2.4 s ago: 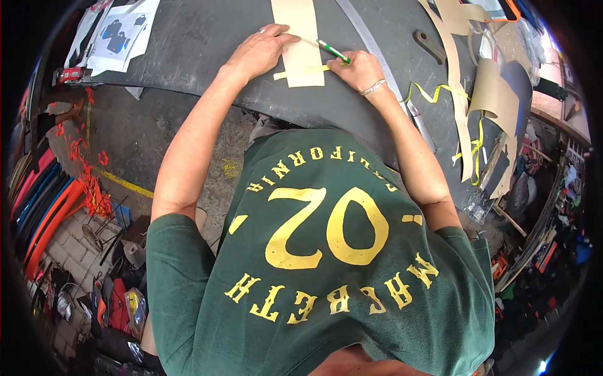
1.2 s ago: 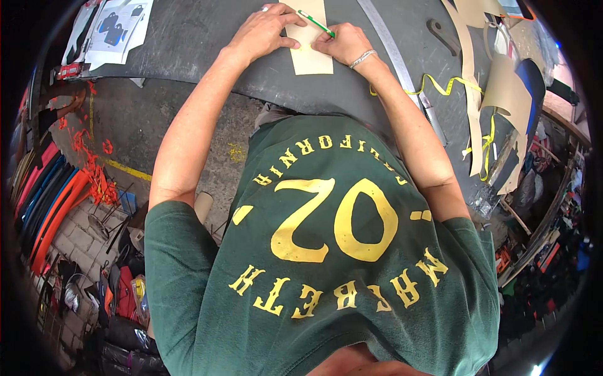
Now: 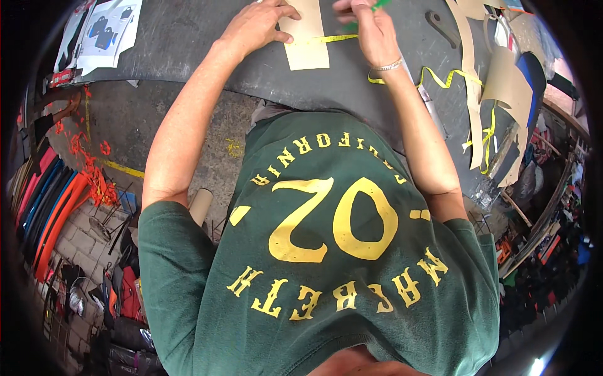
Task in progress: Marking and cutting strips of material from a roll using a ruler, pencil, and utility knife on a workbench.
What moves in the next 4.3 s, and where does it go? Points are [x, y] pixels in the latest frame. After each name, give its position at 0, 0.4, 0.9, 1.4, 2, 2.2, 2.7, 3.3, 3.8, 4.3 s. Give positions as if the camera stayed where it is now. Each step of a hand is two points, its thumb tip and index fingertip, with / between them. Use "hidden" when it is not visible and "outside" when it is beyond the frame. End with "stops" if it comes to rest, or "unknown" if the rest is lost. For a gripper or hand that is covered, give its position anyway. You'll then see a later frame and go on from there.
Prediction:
wide tan cardboard strip: [305, 28] [305, 28] [305, 28] [305, 28] [303, 4] outside outside [303, 30] [314, 27] [327, 28]
green pencil: [377, 5] [346, 23] [348, 27] [349, 27] [342, 61] [334, 73] [337, 69] [319, 7] [323, 2] outside
yellow measuring tape: [441, 83] [438, 80] [439, 82] [439, 83] [444, 81] [448, 85] [446, 83] [453, 69] [460, 74] [470, 87]
left hand: [289, 39]/[299, 16] [290, 39]/[301, 17] [289, 39]/[299, 18] [291, 39]/[300, 17] [297, 20]/[298, 1] outside outside outside [291, 5]/outside [310, 2]/outside
right hand: [352, 6]/[347, 7] [324, 28]/[326, 25] [327, 35]/[331, 29] [326, 35]/[332, 29] [328, 44]/[315, 29] [327, 64]/[312, 49] [334, 56]/[324, 43] outside outside outside

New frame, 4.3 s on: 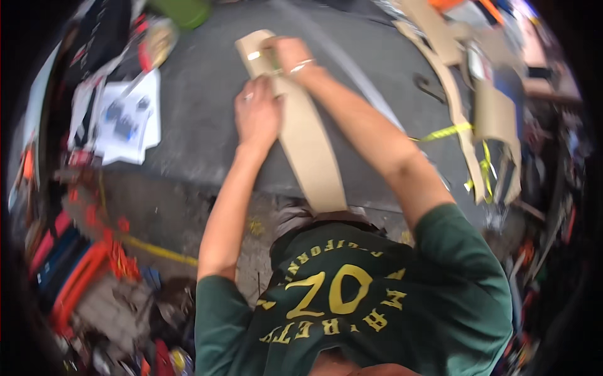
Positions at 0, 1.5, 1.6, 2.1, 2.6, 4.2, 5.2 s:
wide tan cardboard strip: [301, 127] [290, 119] [289, 118] [291, 120] [291, 117] [307, 129] [274, 111]
green pencil: [273, 61] [304, 41] [303, 38] [291, 27] [291, 29] [478, 50] hidden
yellow measuring tape: [445, 133] [427, 110] [421, 106] [417, 107] [418, 104] [444, 84] [440, 87]
long steel ruler: [347, 68] [347, 68] [347, 68] [347, 68] [347, 68] [347, 68] [350, 79]
grey utility knife: [422, 171] [422, 171] [422, 171] [422, 171] [422, 171] [422, 171] [410, 144]
left hand: [281, 99]/[269, 80] [268, 81]/[254, 61] [267, 81]/[253, 61] [269, 80]/[259, 60] [278, 77]/[265, 58] [311, 114]/[276, 78] [235, 80]/[222, 72]
right hand: [268, 56]/[264, 55] [286, 37]/[287, 26] [284, 26]/[281, 17] [270, 40]/[277, 38] [270, 43]/[277, 40] [497, 47]/[493, 39] [405, 152]/[415, 141]

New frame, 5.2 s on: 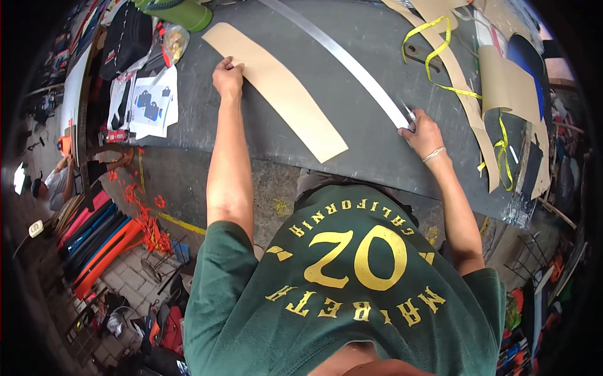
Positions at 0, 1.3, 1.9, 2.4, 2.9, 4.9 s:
wide tan cardboard strip: [281, 89] [324, 99] [329, 100] [324, 97] [327, 98] [325, 94]
long steel ruler: [341, 55] [319, 94] [317, 97] [318, 95] [316, 98] [320, 94]
grey utility knife: [411, 116] [395, 165] stops
left hand: [245, 64]/[235, 59] [289, 67]/[254, 41] [282, 64]/[251, 40] [288, 67]/[251, 42] [285, 67]/[250, 41] [292, 71]/[252, 43]
right hand: [405, 123]/[415, 112] [395, 171]/[398, 154] [395, 170]/[397, 151] [399, 171]/[401, 153] [396, 171]/[397, 153] [403, 174]/[402, 155]

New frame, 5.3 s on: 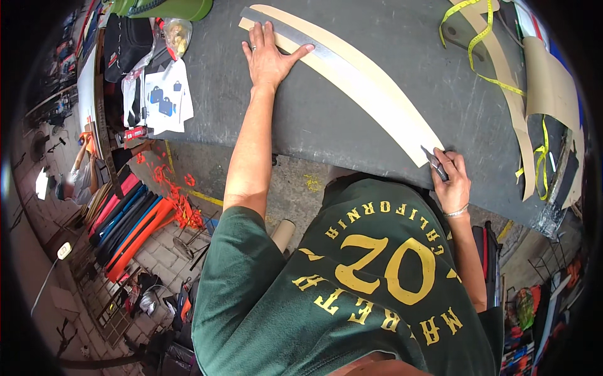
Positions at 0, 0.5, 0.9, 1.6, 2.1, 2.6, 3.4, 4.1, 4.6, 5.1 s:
wide tan cardboard strip: [356, 79] [358, 82] [363, 79] [367, 81] [366, 81] [369, 88] [379, 102] [408, 135] [404, 116] [370, 98]
long steel ruler: [351, 75] [359, 80] [359, 77] [375, 72] [369, 68] [372, 79] [381, 88] [397, 102] [395, 108] [359, 79]
grey utility knife: [435, 164] [434, 163] [443, 158] [282, 6] [277, 9] [312, 32] [394, 96] [403, 105] [455, 168] [490, 150]
left hand: [317, 51]/[270, 22] [310, 49]/[265, 20] [321, 52]/[273, 21] [364, 66]/[305, 17] [358, 66]/[304, 21] [350, 58]/[298, 18] [349, 62]/[320, 33] [409, 116]/[377, 78] [403, 116]/[374, 77] [362, 74]/[377, 51]
right hand: [440, 170]/[441, 150] [434, 168]/[436, 149] [443, 168]/[449, 147] [302, 10]/outside [293, 10]/outside [338, 36]/[321, 20] [412, 106]/[400, 82] [419, 116]/[406, 91] [465, 188]/[463, 164] [489, 129]/[495, 115]

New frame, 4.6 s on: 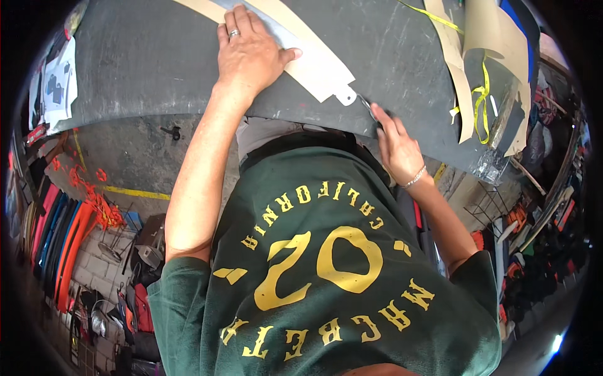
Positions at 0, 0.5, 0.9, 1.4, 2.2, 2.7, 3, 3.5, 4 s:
wide tan cardboard strip: [294, 45] [254, 33] [226, 18] stops
long steel ruler: [283, 38] [243, 15] stops
grey utility knife: [368, 108] [414, 87] stops
narrow tan cardboard strip: hidden [277, 18] [261, 4] [158, 97] [186, 168] [170, 152] [142, 173] [106, 240] [43, 188]
tan cardboard scrap with wide end: hidden hidden hidden hidden hidden hidden hidden [61, 247] [24, 197]
left hand: [296, 49]/[260, 9] [250, 13]/outside [249, 5]/outside [120, 91]/[130, 78] [168, 169]/[166, 170] [149, 124]/[146, 109] [114, 139]/[119, 131] [82, 219]/[74, 198] [30, 180]/[30, 176]
right hand: [383, 134]/[379, 105] [411, 66]/[419, 53] outside outside unknown

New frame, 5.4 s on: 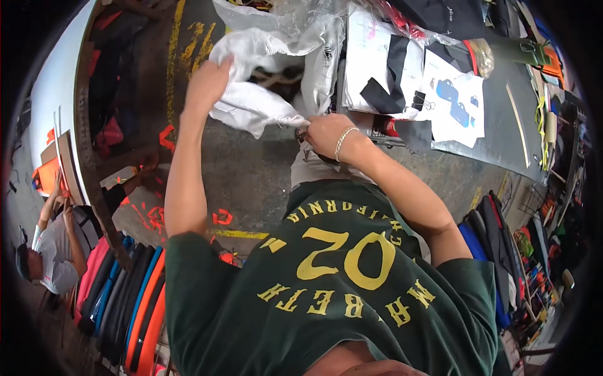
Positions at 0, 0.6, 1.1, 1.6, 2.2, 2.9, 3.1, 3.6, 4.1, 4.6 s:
wide tan cardboard strip: [519, 124] [519, 124] [519, 124] [519, 124] [520, 126] [517, 131] [511, 134] [502, 125] [510, 132] [507, 127]
long steel ruler: [519, 129] [519, 129] [519, 129] [519, 129] [543, 117] [568, 167] [568, 167] [568, 167] [568, 167] hidden
white plastic sack: [259, 89] [258, 91] [410, 191] hidden hidden hidden hidden hidden hidden hidden
left hand: [235, 58]/[230, 73] [177, 96]/[167, 88] [475, 153]/[469, 141] [506, 148]/[507, 134] [527, 114]/[522, 100] [528, 140]/[522, 128] [529, 138]/[525, 118] [507, 127]/[517, 119] [512, 144]/[518, 135] [504, 139]/[508, 131]
right hand: [311, 137]/[322, 134] [309, 163]/[296, 153] [452, 184]/[449, 179] [486, 176]/[485, 172] [518, 162]/[520, 159] [526, 158]/[522, 153] [524, 154]/[520, 152] [524, 135]/[527, 132] [521, 139]/[519, 136] [522, 138]/[521, 139]

